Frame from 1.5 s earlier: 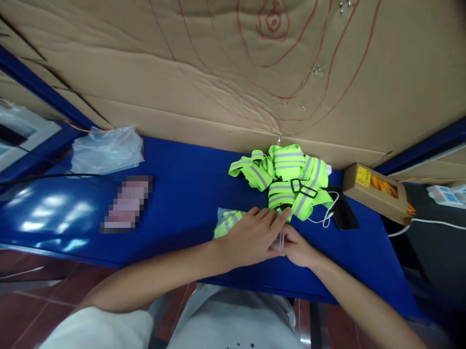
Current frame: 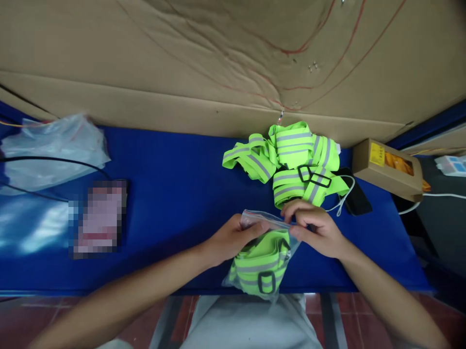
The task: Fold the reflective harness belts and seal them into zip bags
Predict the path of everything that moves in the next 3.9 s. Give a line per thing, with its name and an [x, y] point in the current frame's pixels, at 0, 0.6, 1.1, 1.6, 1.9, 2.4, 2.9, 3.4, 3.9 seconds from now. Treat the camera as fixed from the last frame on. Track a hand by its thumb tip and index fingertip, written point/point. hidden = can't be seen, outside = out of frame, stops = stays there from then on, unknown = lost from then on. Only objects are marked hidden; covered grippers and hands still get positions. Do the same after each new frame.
zip bag with folded reflective belt: [262, 256] [258, 241] [254, 241] [258, 246] [259, 253] [262, 261] [265, 270] [265, 271] [266, 274]
left hand: [271, 222]/[274, 228] [258, 201]/[270, 204] [257, 199]/[266, 200] [258, 207]/[269, 207] [272, 228]/[275, 208] [279, 244]/[279, 214] [284, 251]/[290, 220] [272, 228]/[273, 221] [269, 224]/[267, 230]
right hand: [291, 231]/[307, 237] [289, 217]/[295, 224] [290, 214]/[294, 217] [289, 219]/[293, 222] [288, 225]/[292, 226] [284, 230]/[287, 230] [279, 235]/[284, 237] stops

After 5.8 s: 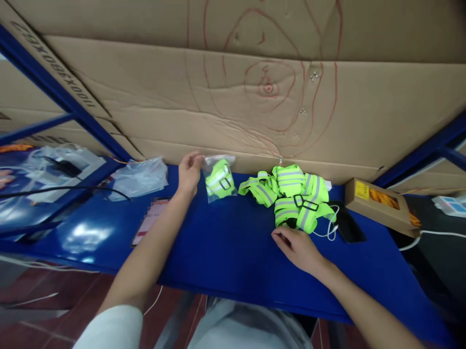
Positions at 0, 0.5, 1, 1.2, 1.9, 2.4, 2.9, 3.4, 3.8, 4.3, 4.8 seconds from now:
neon reflective harness belt: [259, 188] [267, 192] [259, 225] [261, 233] [266, 238] [267, 247] [250, 246] [249, 256] [254, 264] [249, 257] [242, 239]
left hand: [205, 158]/[203, 157] [263, 209]/[269, 183] [257, 214]/[262, 217] [259, 223]/[266, 223] [265, 258]/[273, 216] [257, 248]/[268, 239] [258, 216]/[255, 224] [259, 220]/[261, 224] [263, 236]/[267, 214] [250, 212]/[251, 216] [246, 214]/[251, 209]
right hand: [275, 237]/[272, 239] [274, 242]/[273, 244] [268, 252]/[270, 223] [273, 248]/[273, 219] [274, 235]/[268, 231] [281, 230]/[273, 241] [293, 230]/[286, 210] [278, 242]/[273, 221] [280, 236]/[276, 223] [289, 228]/[284, 219] [276, 225]/[280, 188]

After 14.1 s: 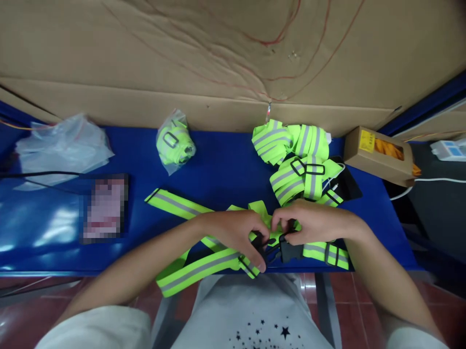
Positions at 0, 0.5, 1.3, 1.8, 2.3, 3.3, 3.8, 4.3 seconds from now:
neon reflective harness belt: [246, 242] [242, 245] [236, 248] [239, 238] [239, 240] [244, 221] [246, 220] [249, 217]
left hand: [268, 277]/[258, 254] [263, 277]/[255, 256] [272, 248]/[256, 247] [271, 203]/[259, 211] [262, 191]/[252, 201] [267, 219]/[267, 213] [276, 228]/[278, 208] [272, 210]/[270, 186]
right hand: [290, 238]/[276, 234] [277, 233]/[269, 229] [274, 243]/[265, 232] [270, 242]/[254, 206] [293, 278]/[268, 202] [285, 215]/[272, 214] [269, 203]/[261, 196] [266, 203]/[263, 177]

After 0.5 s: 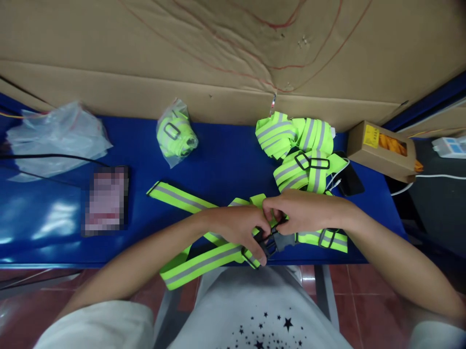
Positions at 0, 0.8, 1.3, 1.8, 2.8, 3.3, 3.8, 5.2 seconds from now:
neon reflective harness belt: [246, 238] [240, 241] [244, 231] [248, 232] [251, 214] [252, 213] [256, 210] [277, 169]
left hand: [268, 268]/[259, 248] [277, 240]/[260, 239] [277, 196]/[264, 204] [274, 181]/[261, 192] [275, 211]/[274, 205] [283, 221]/[283, 201] [279, 202]/[276, 179] [303, 173]/[300, 151]
right hand: [281, 226]/[273, 222] [279, 236]/[269, 225] [274, 235]/[258, 200] [300, 269]/[275, 194] [294, 207]/[278, 206] [274, 196]/[266, 189] [274, 194]/[270, 170] [322, 99]/[346, 64]

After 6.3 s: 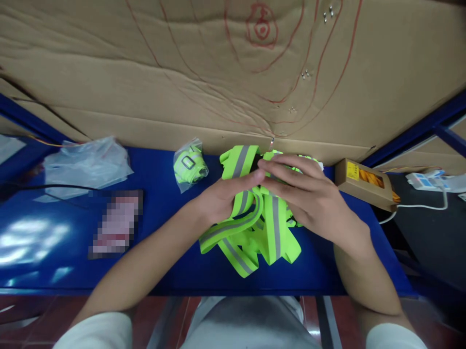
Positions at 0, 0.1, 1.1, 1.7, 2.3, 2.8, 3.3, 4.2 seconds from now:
neon reflective harness belt: [255, 213] [255, 212] [261, 210] [274, 200] [271, 207] [263, 210] [265, 205] [261, 203]
left hand: [265, 168]/[274, 173] [271, 174]/[273, 170] [280, 199]/[279, 178] [273, 219]/[286, 213] [291, 215]/[290, 196] [246, 165]/[273, 168] [262, 179]/[276, 163] [274, 197]/[273, 186]
right hand: [281, 195]/[253, 183] [281, 204]/[256, 189] [261, 182]/[268, 180] [291, 175]/[296, 168] [276, 186]/[274, 175] [279, 184]/[263, 179] [278, 178]/[269, 145] [279, 183]/[267, 174]

